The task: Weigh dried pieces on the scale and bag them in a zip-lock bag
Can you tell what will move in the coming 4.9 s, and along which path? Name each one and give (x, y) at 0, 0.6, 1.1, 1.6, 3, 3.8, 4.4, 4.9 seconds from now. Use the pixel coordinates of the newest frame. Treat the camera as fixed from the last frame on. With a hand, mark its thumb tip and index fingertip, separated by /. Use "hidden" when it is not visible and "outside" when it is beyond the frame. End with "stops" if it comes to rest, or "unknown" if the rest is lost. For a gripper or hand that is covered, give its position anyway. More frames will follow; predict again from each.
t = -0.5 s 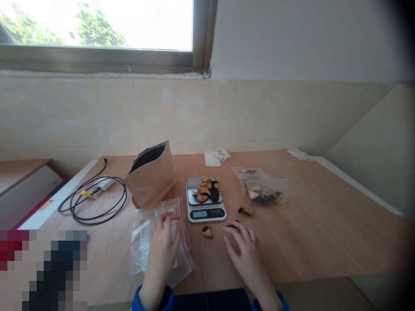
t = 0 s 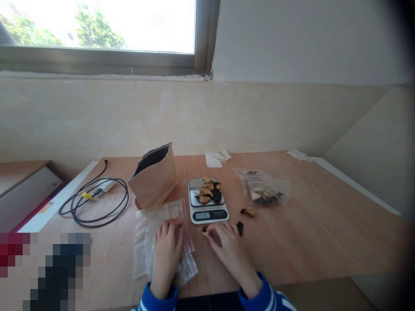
clear zip-lock bag: hidden hidden hidden (168, 237) (200, 238) (183, 213) (176, 212) (179, 213)
curled tan and dark dried piece: (206, 230) (204, 230) (193, 184) (197, 188) (197, 188) (197, 188) (197, 188) hidden
left hand: (179, 229)/(181, 225) (179, 230)/(182, 226) (178, 230)/(181, 227) (177, 229)/(181, 227) (195, 247)/(195, 233) (174, 208)/(172, 206) (164, 209)/(164, 210) unknown
right hand: (212, 232)/(208, 231) (209, 237)/(199, 237) (194, 183)/(189, 181) (198, 203)/(190, 200) (207, 238)/(203, 240) (234, 214)/(230, 210) (219, 202)/(215, 197) (215, 189)/(214, 189)

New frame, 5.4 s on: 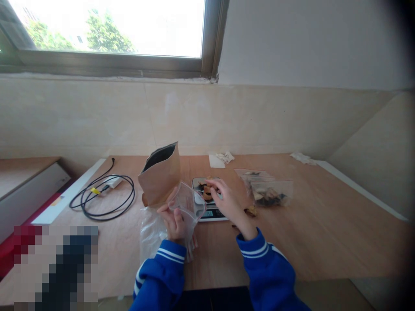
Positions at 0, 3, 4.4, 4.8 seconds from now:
heap of dried peel pieces: (206, 192) (192, 199) (184, 201) (186, 203)
right hand: (211, 190)/(204, 183) (191, 187)/(185, 186) (220, 189)/(215, 187) (207, 183)/(202, 182)

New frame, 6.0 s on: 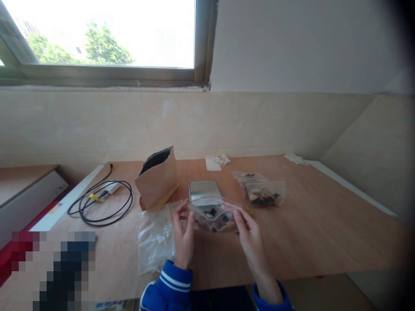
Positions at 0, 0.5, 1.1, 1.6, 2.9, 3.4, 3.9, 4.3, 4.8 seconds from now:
clear zip-lock bag: (213, 217) (216, 227) (218, 229) (218, 230) stops
heap of dried peel pieces: (214, 222) (216, 232) (218, 234) stops
left hand: (191, 215)/(185, 204) (191, 216)/(193, 219) (193, 220)/(196, 219) (191, 219)/(194, 218) (196, 221)/(195, 219) (197, 222)/(198, 221) (201, 223)/(201, 221) stops
right hand: (236, 211)/(225, 207) (242, 213)/(232, 212) (241, 215)/(235, 215) (244, 217)/(236, 217) (239, 220)/(236, 218) (241, 219)/(238, 218) (235, 220)/(231, 216) (235, 222)/(233, 221) (236, 222)/(234, 221)

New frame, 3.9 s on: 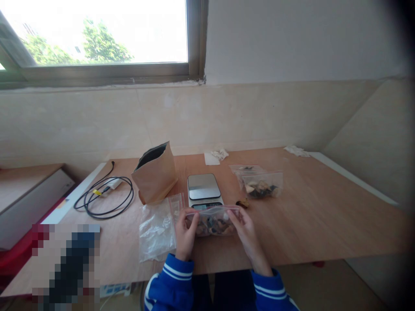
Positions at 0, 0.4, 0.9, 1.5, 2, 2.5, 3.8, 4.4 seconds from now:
left hand: (197, 214)/(197, 213) (197, 214)/(196, 214) (198, 215)/(198, 215) (201, 217)/(201, 216) (200, 217)/(200, 217) (205, 219)/(202, 215) (207, 222)/(207, 219) (209, 223)/(208, 223)
right hand: (229, 211)/(226, 208) (230, 213)/(228, 212) (230, 213)/(229, 212) (224, 215)/(222, 212) (223, 216)/(223, 216) (224, 218)/(224, 215) (220, 219)/(218, 220) (216, 222)/(215, 223)

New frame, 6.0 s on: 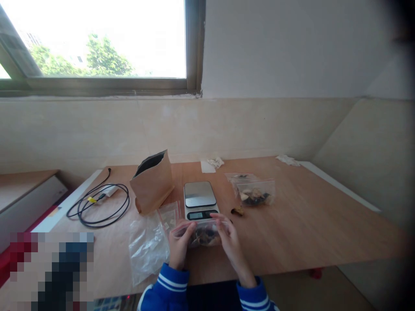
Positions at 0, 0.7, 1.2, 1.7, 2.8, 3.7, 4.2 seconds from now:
brown kraft paper pouch: (153, 184) (153, 184) (153, 184) (153, 184) (153, 184) (160, 190) (166, 198)
clear zip-lock bag: (204, 232) (216, 231) (261, 194) (264, 201) (255, 198) stops
heap of dried peel pieces: (204, 236) (218, 235) (262, 199) (259, 201) (254, 204) stops
orange-brown dried piece: (237, 212) (237, 212) (237, 212) (237, 212) (234, 212) (210, 194) (197, 184)
left hand: (194, 224)/(197, 226) (179, 219)/(194, 223) (187, 219)/(196, 229) (190, 220)/(199, 233) (151, 208)/(120, 201) (151, 209)/(149, 199) (152, 209)/(151, 200)
right hand: (218, 220)/(211, 217) (247, 217)/(242, 223) (288, 185)/(283, 191) (262, 197)/(256, 200) (235, 207)/(235, 192) (200, 192)/(197, 193) (204, 194)/(197, 186)

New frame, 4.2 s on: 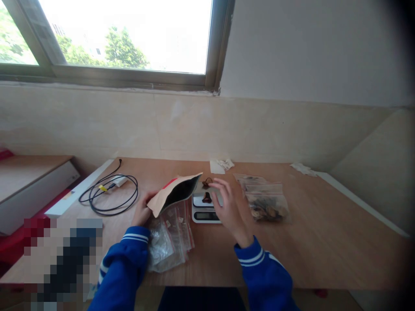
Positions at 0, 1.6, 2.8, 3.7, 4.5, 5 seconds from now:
brown kraft paper pouch: (174, 194) (176, 208) (175, 207) (170, 188) (170, 188) (171, 192)
handful of dark dried pieces: hidden hidden (190, 217) (219, 196) (215, 195) (215, 195)
right hand: (214, 194)/(209, 185) (174, 214)/(162, 215) (195, 216)/(184, 221) (221, 191)/(223, 191) (221, 185)/(217, 183) (173, 216)/(164, 202)

